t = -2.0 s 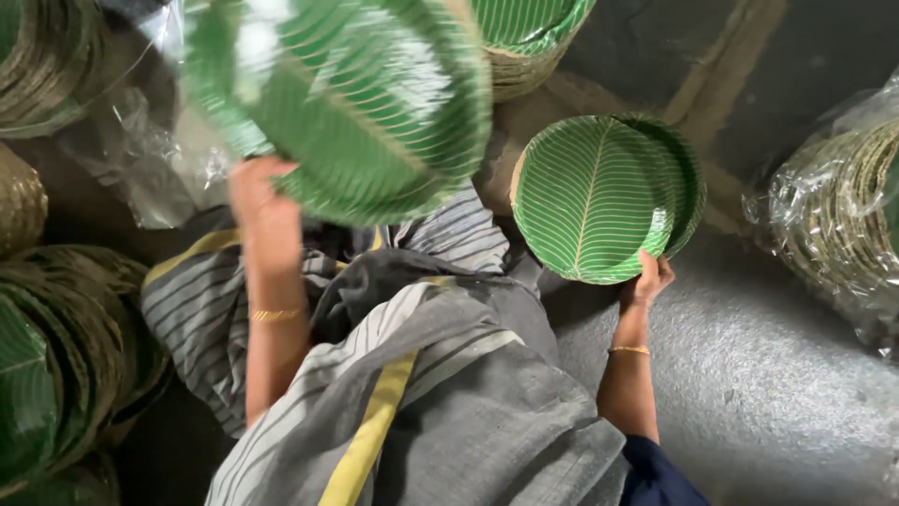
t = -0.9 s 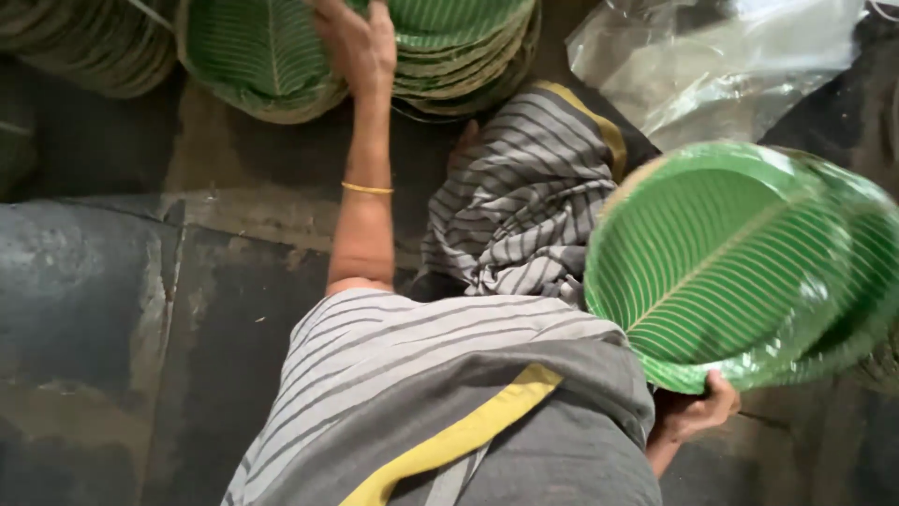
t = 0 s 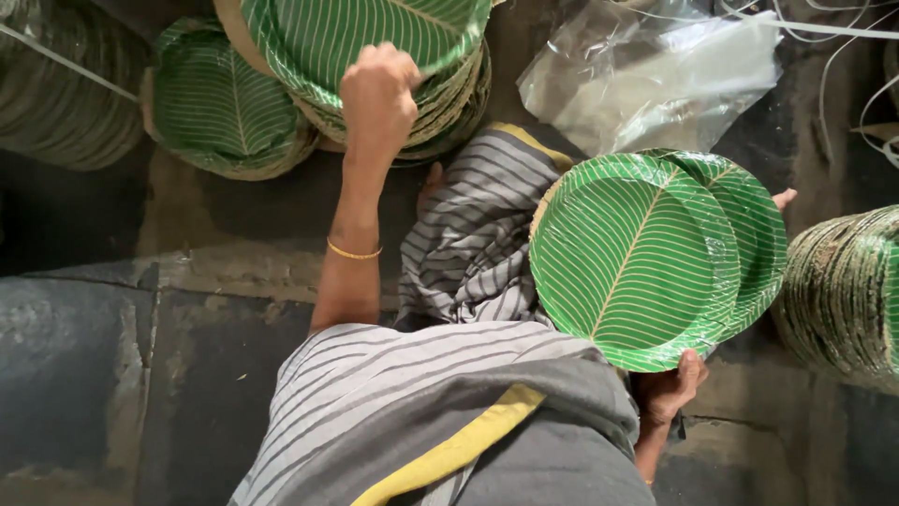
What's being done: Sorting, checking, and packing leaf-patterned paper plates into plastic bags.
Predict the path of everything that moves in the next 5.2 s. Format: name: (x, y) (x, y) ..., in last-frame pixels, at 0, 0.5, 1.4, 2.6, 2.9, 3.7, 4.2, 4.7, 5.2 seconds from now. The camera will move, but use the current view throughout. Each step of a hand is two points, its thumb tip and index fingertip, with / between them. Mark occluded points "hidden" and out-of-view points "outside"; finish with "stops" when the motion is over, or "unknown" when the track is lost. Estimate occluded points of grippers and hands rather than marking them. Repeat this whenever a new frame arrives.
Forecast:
stack of green leaf-patterned plates: (653, 259) (647, 248) (658, 251) (670, 301) (656, 248) (650, 247) (655, 244) (660, 243) (665, 256)
green leaf-patterned paper plate: (372, 17) (60, 81) (173, 112) (251, 227) stops
green leaf-patterned paper plate: hidden (358, 28) (358, 28) (626, 123) (656, 257) (647, 255) (653, 253) (660, 251) (663, 262)
green leaf-patterned paper plate: hidden hidden hidden (330, 49) (325, 50) (124, 90) (146, 116) (255, 314) (255, 314)
green leaf-patterned paper plate: hidden hidden hidden hidden hidden (335, 40) (335, 40) (320, 54) (156, 109)
left hand: (408, 78)/(404, 76) (4, 128)/(49, 141) (302, 54)/(305, 21) (533, 273)/(536, 265) (445, 141)/(416, 99) (38, 66)/(5, 52) (215, 75)/(136, 26) (317, 89)/(321, 79) (128, 98)/(126, 115)
right hand: (692, 359)/(681, 350) (689, 345)/(680, 343) (699, 353)/(687, 343) (680, 344)/(685, 332) (661, 346)/(678, 329) (646, 340)/(669, 331) (647, 342)/(662, 334) (686, 350)/(682, 326) (669, 357)/(679, 339)

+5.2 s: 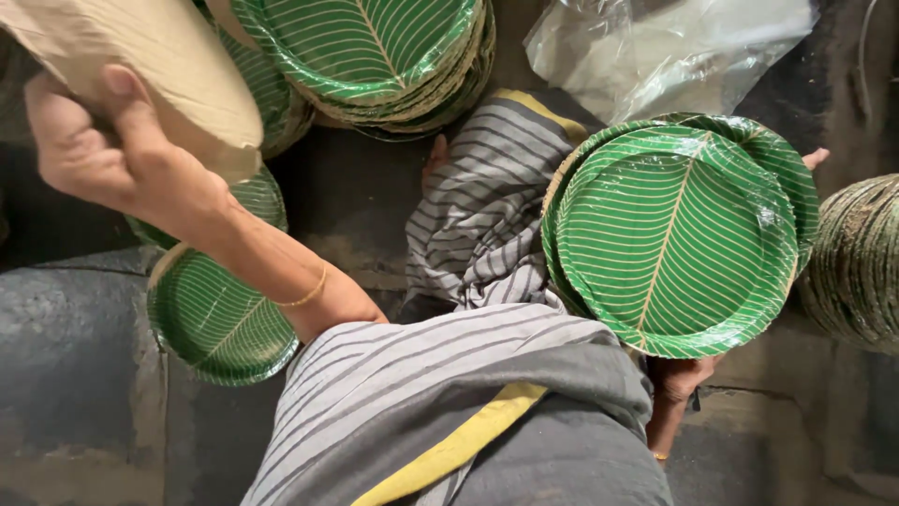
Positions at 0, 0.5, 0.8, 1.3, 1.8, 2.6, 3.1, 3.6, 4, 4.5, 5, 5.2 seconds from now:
stack of green leaf-patterned plates: (680, 233) (674, 198) (685, 205) (706, 206) (789, 240) (789, 240) (774, 240) (796, 256) (785, 256) (774, 259) (784, 247) (775, 247)
green leaf-patterned paper plate: (148, 70) (693, 198) (721, 211) (734, 211) (862, 255) (882, 267) (864, 266) outside (896, 278) (851, 237) outside (898, 262)
left hand: (120, 65)/(119, 84) (601, 272)/(613, 263) (627, 257)/(643, 255) (625, 176)/(679, 121) (731, 326)/(759, 299) (694, 302)/(706, 292) (664, 299)/(677, 292) (721, 312)/(746, 281) (722, 302)/(744, 288) (643, 206)/(675, 199) (734, 301)/(749, 277) (717, 275)/(734, 259)
right hand: (682, 336)/(693, 319) (709, 304)/(701, 282) (715, 312)/(707, 287) (718, 298)/(735, 296) (729, 319)/(751, 297) (683, 321)/(747, 299) (668, 331)/(742, 302) (674, 325)/(748, 297) (694, 332)/(739, 297) (705, 314)/(732, 303) (687, 333)/(722, 300) (696, 321)/(716, 308)

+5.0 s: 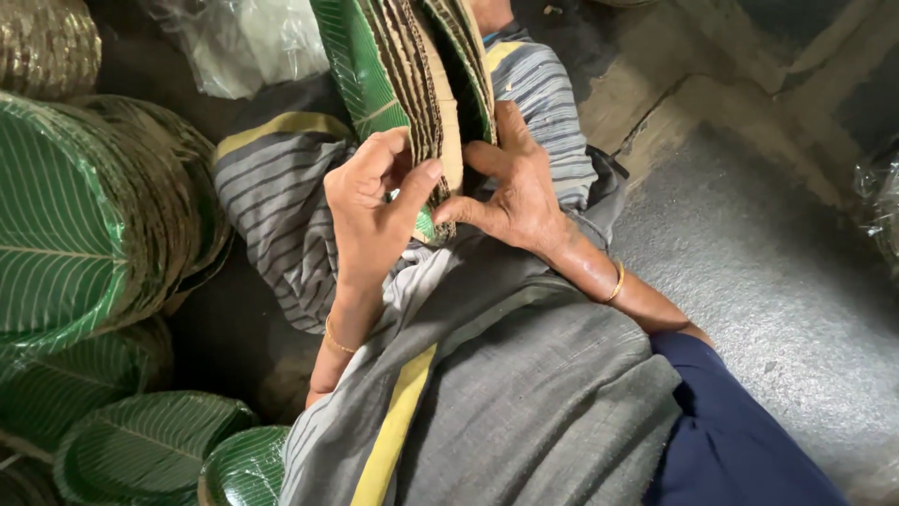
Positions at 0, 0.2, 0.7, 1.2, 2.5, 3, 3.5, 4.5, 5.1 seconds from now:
stack of green leaf-patterned plates: (414, 96) (418, 99) (433, 59) (529, 38) (568, 45) (571, 36) (562, 74) (556, 70) (563, 90)
green leaf-patterned paper plate: (358, 77) (359, 77) (373, 46) (531, 31) (570, 41) (572, 32) (563, 70) (553, 68) (563, 90)
left hand: (435, 165)/(420, 141) (408, 162)/(401, 141) (456, 163)/(421, 138) (426, 140)/(443, 124) (495, 20)/(486, 14) outside (477, 29)/(474, 34) (483, 33)/(474, 7) (505, 41)/(484, 45)
right hand: (436, 222)/(455, 162) (439, 204)/(464, 169) (450, 218)/(465, 157) (669, 56)/(668, 7) (524, 116)/(538, 24) (491, 111)/(510, 26) (471, 153)/(497, 66) (500, 161)/(497, 81) (475, 155)/(487, 67)

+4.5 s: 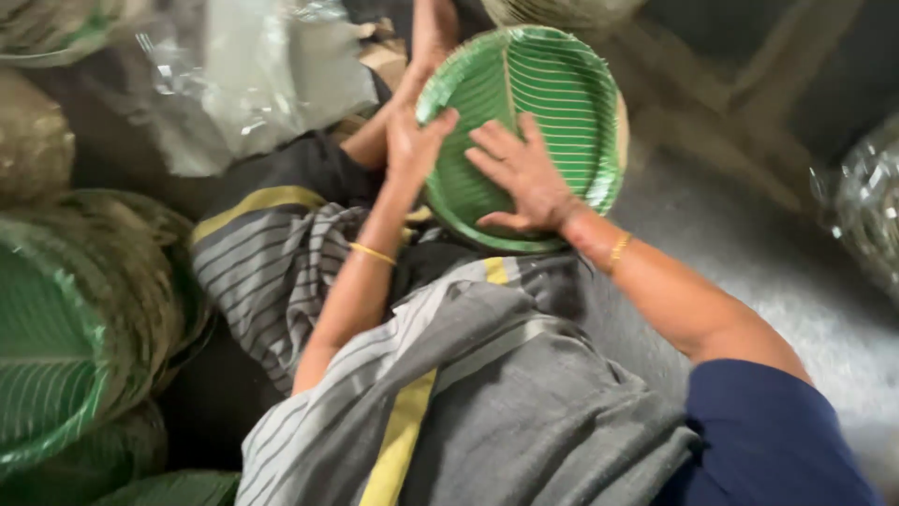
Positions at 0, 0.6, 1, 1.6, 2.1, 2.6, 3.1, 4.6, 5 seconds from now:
stack of green leaf-patterned plates: (523, 138) (527, 153) (519, 153) (529, 172) (511, 227) stops
green leaf-patterned paper plate: (520, 136) (527, 153) (519, 153) (529, 172) (511, 227) stops
clear plastic bag: (253, 77) (253, 77) (253, 77) (399, 107) (473, 170) (451, 167) (465, 150) (521, 145) (551, 201)
left hand: (453, 107)/(443, 86) (471, 111)/(451, 113) (347, 103)/(332, 76) (344, 74)/(328, 52) (523, 192)/(528, 142) (333, 125)/(320, 95) (416, 76)/(400, 51) (392, 165)/(397, 150) (508, 217)/(500, 206)
right hand: (478, 217)/(469, 147) (455, 214)/(460, 136) (448, 190)/(476, 111) (458, 195)/(481, 126) (618, 155)/(562, 139) (532, 208)/(554, 112) (514, 174)/(518, 172) (596, 153)/(630, 123) (491, 245)/(497, 236)

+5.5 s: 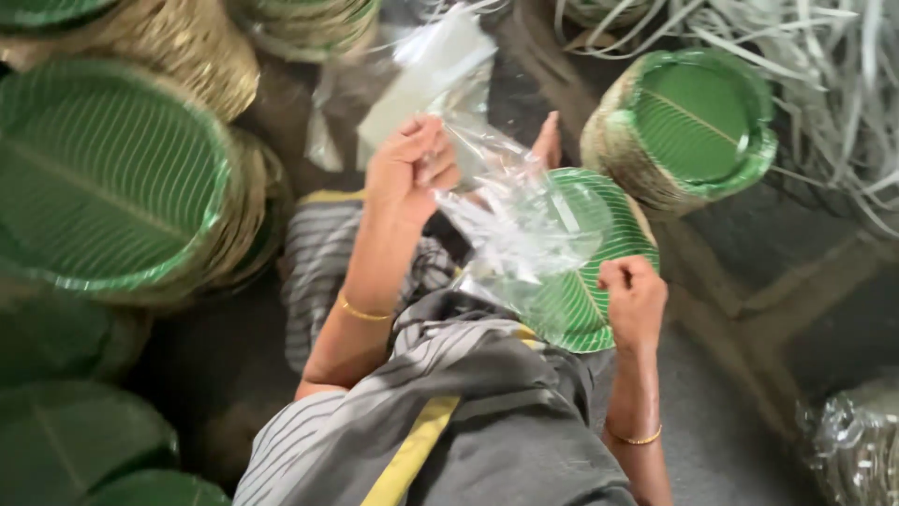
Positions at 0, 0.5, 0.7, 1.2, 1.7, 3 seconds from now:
clear plastic bag: (520, 225) (555, 281) (550, 291) (674, 126) (672, 140) (624, 143)
left hand: (443, 146)/(437, 147) (506, 208)/(533, 190) (497, 236)/(534, 229) (520, 110)/(541, 48) (527, 133)/(549, 98) (507, 182)/(498, 174)
right hand: (618, 258)/(621, 261) (619, 263)/(625, 264) (628, 273)/(605, 248) (792, 204)/(821, 174) (663, 235)/(669, 231) (656, 239)/(661, 199)

